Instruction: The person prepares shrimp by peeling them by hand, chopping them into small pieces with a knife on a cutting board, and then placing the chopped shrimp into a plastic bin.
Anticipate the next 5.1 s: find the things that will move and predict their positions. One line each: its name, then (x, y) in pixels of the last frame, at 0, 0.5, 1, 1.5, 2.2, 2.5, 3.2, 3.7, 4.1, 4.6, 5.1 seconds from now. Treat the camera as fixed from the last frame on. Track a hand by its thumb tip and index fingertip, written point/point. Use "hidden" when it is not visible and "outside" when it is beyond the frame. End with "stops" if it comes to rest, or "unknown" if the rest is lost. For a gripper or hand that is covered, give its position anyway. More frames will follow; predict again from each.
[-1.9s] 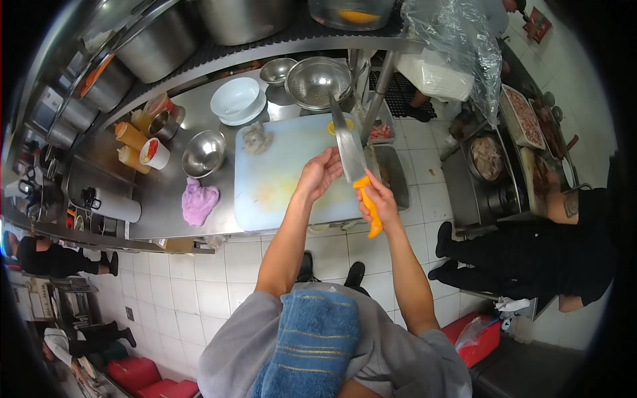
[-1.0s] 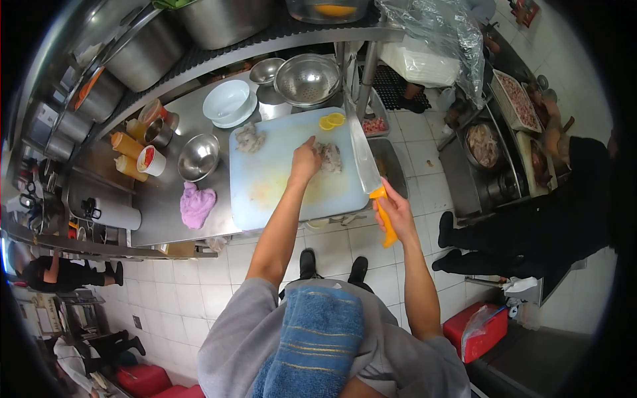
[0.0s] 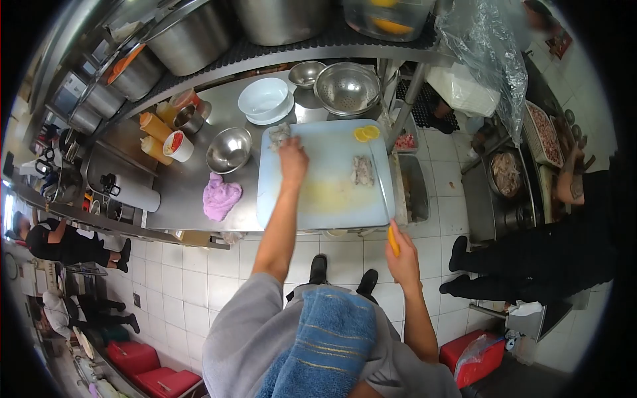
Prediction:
chef's knife with orange handle: (386, 207) (361, 230) (362, 235) (366, 236) (354, 239) (357, 238) (360, 233) (355, 233) (356, 235) (348, 225) (341, 208)
raw grey shrimp: (286, 141) (289, 147) (326, 201) (333, 194) (327, 204) (327, 206) (332, 204) stops
left hand: (301, 148)/(299, 139) (294, 151)/(295, 146) (329, 208)/(328, 196) (332, 204)/(336, 193) (330, 211)/(327, 200) (326, 209)/(327, 202) (330, 209)/(325, 199) stops
right hand: (388, 245)/(392, 219) (367, 259)/(371, 236) (369, 264)/(370, 239) (371, 263)/(374, 241) (365, 273)/(364, 249) (367, 273)/(368, 250) (370, 268)/(371, 245) (369, 267)/(369, 242) (369, 267)/(368, 242) (360, 255)/(358, 232) (354, 240)/(353, 218)

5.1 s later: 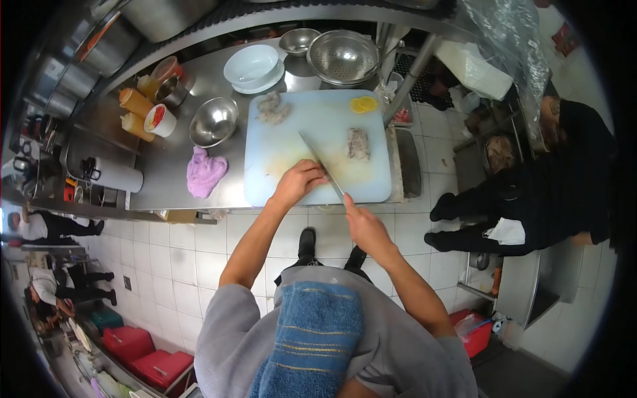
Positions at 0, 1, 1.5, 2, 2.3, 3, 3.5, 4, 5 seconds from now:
chef's knife with orange handle: (334, 184) (396, 191) (393, 202) (366, 210) (364, 208) (348, 212) (345, 209) (341, 203) (387, 187)
raw grey shrimp: (323, 174) (347, 142) (347, 142) (347, 142) (347, 142) (347, 142) (347, 142) (347, 142) hidden
raw grey shrimp: hidden hidden hidden (274, 106) (318, 162) (325, 180) (323, 176) (324, 174) (349, 143)
left hand: (323, 182)/(322, 176) (330, 145)/(325, 136) (304, 126)/(303, 117) (283, 105)/(279, 104) (314, 151)/(312, 150) (319, 182)/(322, 176) (317, 182)/(322, 177) (320, 181)/(322, 178) (325, 141)/(321, 134)
right hand: (349, 218)/(347, 195) (400, 216)/(404, 191) (396, 231)/(402, 207) (375, 239)/(378, 215) (373, 238)/(376, 214) (356, 250)/(359, 224) (356, 250)/(358, 225) (355, 247)/(352, 217) (392, 211)/(396, 187)

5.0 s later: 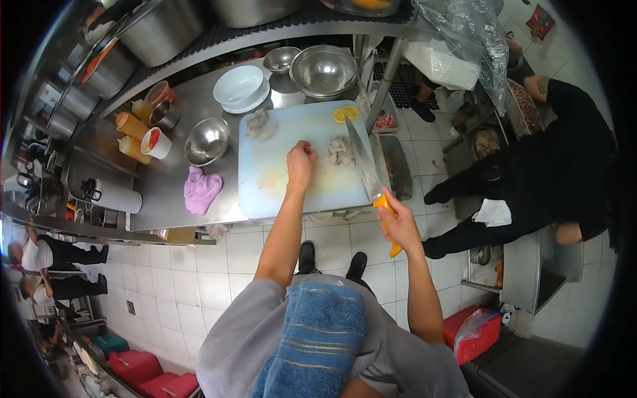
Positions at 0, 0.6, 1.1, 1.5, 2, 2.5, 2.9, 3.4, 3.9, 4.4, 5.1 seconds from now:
chef's knife with orange handle: (373, 187) (385, 191) (369, 192) (371, 191) (336, 209) (343, 209) (337, 210) (334, 209) (337, 213) (320, 194) (338, 188)
raw grey shrimp: hidden hidden hidden hidden (263, 129) (298, 163) (309, 178) stops
left hand: (312, 151)/(308, 145) (337, 144)/(334, 141) (326, 144)/(324, 141) (324, 145)/(323, 144) (272, 135)/(269, 129) (302, 168)/(297, 160) (307, 185)/(303, 169) (305, 186)/(303, 177) (306, 186)/(303, 179) (305, 186)/(302, 177) (298, 170)/(296, 166)
right hand: (380, 210)/(382, 186) (384, 215)/(388, 192) (374, 217)/(378, 195) (376, 216)/(380, 195) (346, 232)/(346, 208) (353, 233)/(354, 210) (348, 238)/(346, 215) (349, 240)/(345, 217) (353, 241)/(348, 217) (336, 225)/(333, 204) (351, 212)/(348, 189)

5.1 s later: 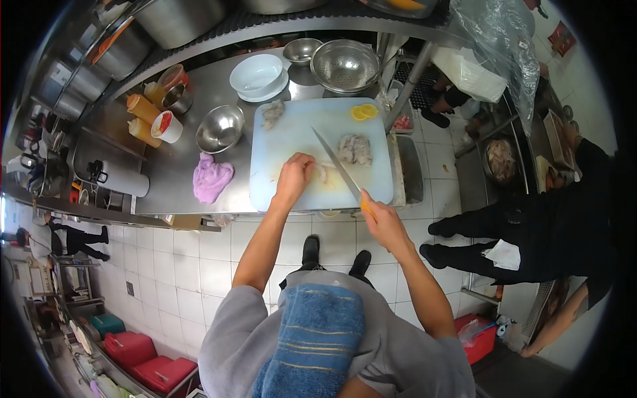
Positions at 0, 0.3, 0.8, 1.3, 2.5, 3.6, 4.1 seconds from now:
chef's knife with orange handle: (353, 188) (356, 196) (358, 191) (361, 174) (348, 206) (359, 208) (348, 214)
raw grey shrimp: hidden hidden hidden hidden (267, 117) (328, 175) (318, 183)
left hand: (314, 166)/(312, 162) (319, 171)/(320, 167) (318, 171)/(319, 167) (322, 171)/(316, 162) (273, 123)/(268, 120) (330, 178)/(327, 171) (314, 183)/(314, 176)
right hand: (364, 213)/(363, 189) (372, 223)/(366, 201) (380, 216)/(370, 196) (368, 193)/(369, 174) (356, 227)/(357, 205) (365, 236)/(369, 211) (357, 242)/(358, 217)

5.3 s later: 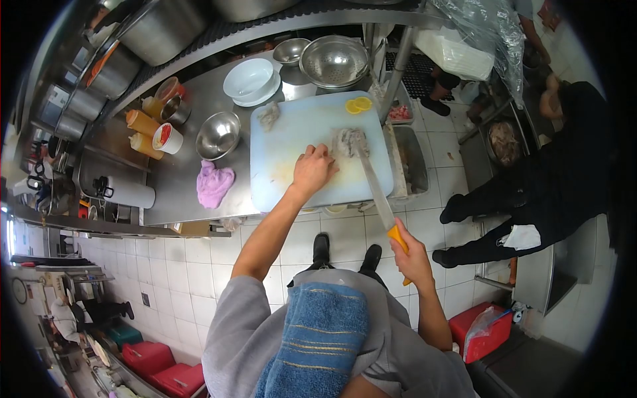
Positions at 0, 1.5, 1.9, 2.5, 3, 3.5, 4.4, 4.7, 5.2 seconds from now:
chef's knife with orange handle: (386, 214) (394, 238) (395, 239) (398, 240) (396, 241) (388, 231) (368, 207) (360, 202) (358, 205)
left hand: (331, 168)/(330, 165) (428, 124)/(438, 121) (423, 127)/(435, 122) (432, 131)/(440, 128) (322, 144)/(311, 144) (319, 178)/(325, 175) (317, 170)/(318, 165) (320, 167)/(319, 162) (323, 174)/(325, 170)
right hand: (392, 243)/(396, 219) (397, 267)/(402, 246) (397, 265)/(402, 243) (400, 266)/(404, 244) (401, 267)/(405, 245) (396, 255)/(399, 233) (384, 237)/(380, 215) (376, 233)/(371, 209) (373, 235)/(368, 210)

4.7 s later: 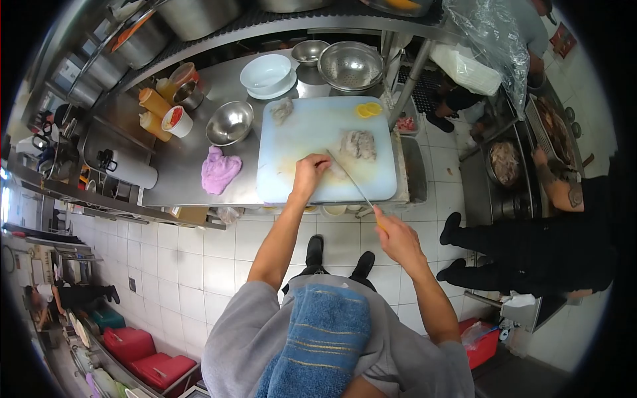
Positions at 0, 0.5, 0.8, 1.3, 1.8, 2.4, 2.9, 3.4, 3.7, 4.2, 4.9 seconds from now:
chef's knife with orange handle: (365, 200) (363, 202) (367, 203) (374, 204) (367, 207) (368, 211) (368, 214) (369, 216) (370, 217) (373, 207) (354, 193)
left hand: (328, 164)/(327, 158) (331, 171)/(333, 167) (332, 169)/(333, 167) (334, 164)/(332, 159) (333, 165)/(333, 158) (336, 152)/(335, 147) (329, 154)/(332, 149) (332, 153)/(327, 149) (326, 159)/(328, 155) (329, 168)/(332, 163) (329, 166)/(332, 163)
right hand: (378, 231)/(375, 207) (375, 232)/(373, 208) (380, 234)/(377, 209) (385, 237)/(384, 213) (374, 240)/(376, 217) (377, 249)/(379, 225) (379, 255)/(379, 232) (377, 256)/(378, 233) (379, 257)/(379, 235) (382, 243)/(383, 218) (368, 226)/(362, 197)

